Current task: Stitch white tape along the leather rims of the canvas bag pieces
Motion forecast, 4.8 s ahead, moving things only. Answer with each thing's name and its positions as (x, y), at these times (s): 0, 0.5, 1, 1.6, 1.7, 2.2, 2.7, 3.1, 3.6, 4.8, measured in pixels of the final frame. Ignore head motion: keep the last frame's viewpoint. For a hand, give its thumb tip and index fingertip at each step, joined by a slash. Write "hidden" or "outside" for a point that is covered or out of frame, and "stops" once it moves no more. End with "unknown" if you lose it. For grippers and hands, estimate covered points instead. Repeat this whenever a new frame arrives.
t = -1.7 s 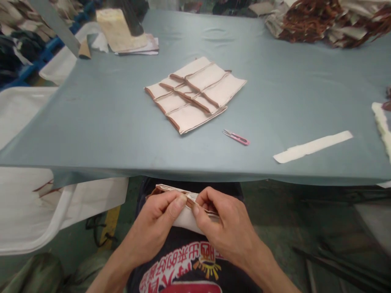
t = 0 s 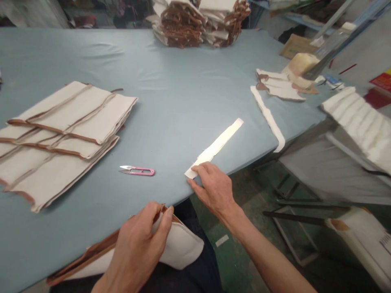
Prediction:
canvas bag piece with brown leather rim: (147, 252) (153, 243) (155, 241) (174, 231) (176, 224) (164, 240) (161, 240) (157, 237) (159, 233) (170, 232)
left hand: (169, 209)/(166, 224) (179, 187)/(176, 185) (187, 183)/(191, 171) (188, 184)/(191, 170) (188, 183)/(192, 171) (186, 183)/(185, 178) (190, 183)/(192, 175) (188, 175)/(188, 173) (189, 172)/(190, 168) (184, 183)/(193, 172)
right hand: (191, 178)/(192, 173) (196, 172)/(193, 175) (196, 168)/(196, 173) (198, 164)/(197, 169) (197, 164)/(196, 169) (195, 160)/(195, 162) (196, 157)/(198, 162) (195, 164)/(197, 166) (195, 165)/(197, 167) (212, 145)/(211, 149)

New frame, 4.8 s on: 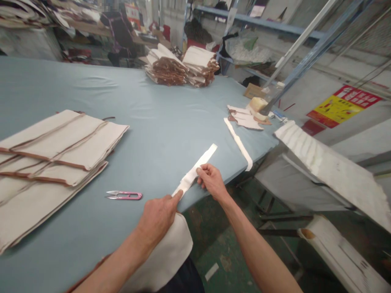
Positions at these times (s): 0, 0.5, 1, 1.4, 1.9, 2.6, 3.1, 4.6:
canvas bag piece with brown leather rim: (156, 260) (165, 248) (174, 235) (165, 245) outside outside outside outside
white tape strip: (195, 170) (201, 163) (232, 132) (213, 115) outside outside outside outside
left hand: (171, 205)/(180, 194) (169, 207)/(179, 195) (164, 210)/(178, 196) (176, 200)/(175, 190) (148, 257)/(154, 274) outside/(101, 275) outside outside
right hand: (195, 168)/(195, 172) (222, 133)/(223, 133) (238, 115)/(237, 119) (214, 107)/(217, 114) unknown

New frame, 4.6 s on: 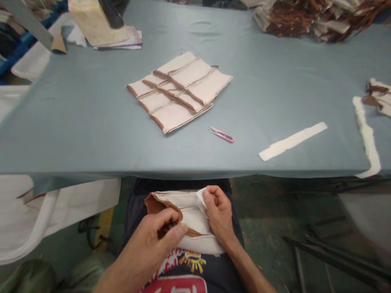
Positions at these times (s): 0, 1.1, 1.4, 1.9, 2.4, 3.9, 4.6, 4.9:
canvas bag piece with brown leather rim: (185, 220) (186, 207) (186, 204) (190, 201) (189, 201) (173, 239) (171, 236) (171, 241)
white tape strip: (202, 198) (199, 197) (197, 194) (202, 185) (204, 205) (183, 227) (182, 217) (183, 224)
left hand: (186, 224)/(178, 238) (193, 187)/(189, 214) (191, 186)/(186, 212) (194, 189)/(199, 196) (191, 194)/(203, 194) (161, 214)/(181, 220) (160, 201)/(170, 203) (161, 202)/(171, 206)
right hand: (203, 191)/(203, 195) (202, 191)/(202, 198) (199, 186)/(199, 193) (199, 183)/(201, 188) (197, 187)/(203, 193) (172, 213)/(154, 196) (172, 203)/(182, 207) (170, 205)/(183, 210)

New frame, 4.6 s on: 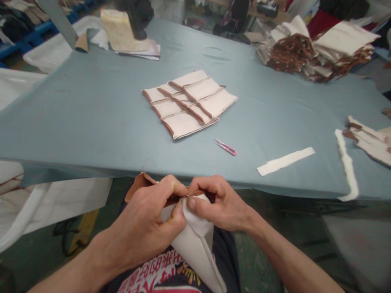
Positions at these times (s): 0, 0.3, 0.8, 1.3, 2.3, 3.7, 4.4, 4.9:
canvas bag piece with brown leather rim: (186, 234) (188, 239) (187, 245) (185, 236) (189, 241) (193, 246) (190, 242) (192, 241)
white tape strip: (197, 218) (198, 224) (193, 233) (194, 236) (197, 245) (159, 253) (166, 250) (173, 252)
left hand: (176, 201)/(186, 203) (177, 201)/(187, 206) (176, 212)/(186, 223) (183, 203)/(171, 227) (183, 221)/(179, 240) (160, 198)/(140, 217) (209, 202)/(192, 208) (196, 190)/(187, 202)
right hand: (187, 203)/(195, 209) (187, 205)/(197, 211) (188, 211)/(191, 216) (196, 213)/(200, 224) (189, 215)/(195, 229) (236, 228)/(239, 215) (200, 209)/(220, 211) (208, 197)/(214, 203)

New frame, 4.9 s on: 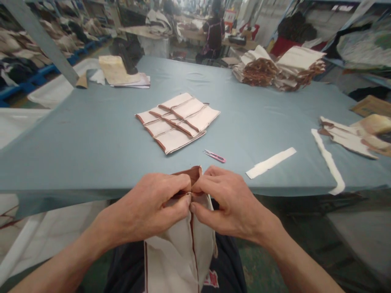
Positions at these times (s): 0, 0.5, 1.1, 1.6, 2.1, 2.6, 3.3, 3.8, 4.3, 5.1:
canvas bag piece with brown leather rim: (180, 243) (195, 236) (180, 212) (184, 217) (200, 227) (190, 222) (179, 234) (175, 239) (190, 244) (199, 241)
white tape strip: (164, 254) (171, 249) hidden hidden hidden hidden hidden hidden hidden hidden
left hand: (183, 197)/(174, 208) (189, 178)/(188, 186) (179, 187)/(181, 196) unknown
right hand: (194, 201)/(199, 206) (201, 183)/(208, 191) (194, 191)/(200, 198) (194, 196)/(202, 201) (199, 202)/(207, 205) (201, 206)/(197, 210) (199, 219)/(217, 206) (181, 226)/(206, 225) (192, 211)/(203, 216) (204, 205)/(205, 213)

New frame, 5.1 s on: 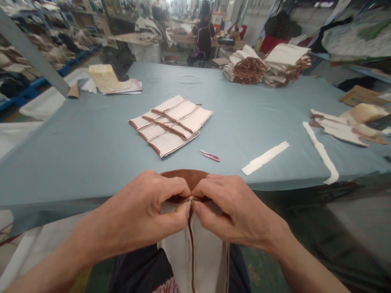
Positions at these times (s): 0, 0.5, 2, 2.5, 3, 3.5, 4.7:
canvas bag piece with brown leather rim: (192, 240) (187, 237) (175, 245) (175, 246) (179, 246) (180, 245) (182, 236)
left hand: (181, 203)/(180, 218) (180, 198)/(181, 212) (164, 209)/(161, 217) (168, 205)/(169, 215) (169, 211)/(182, 212) (173, 208)/(168, 222) (158, 220)/(138, 237)
right hand: (196, 204)/(198, 212) (194, 197)/(199, 209) (183, 204)/(194, 215) (187, 208)/(191, 211) (181, 209)/(188, 210) (192, 211)/(192, 220) (201, 207)/(211, 202)

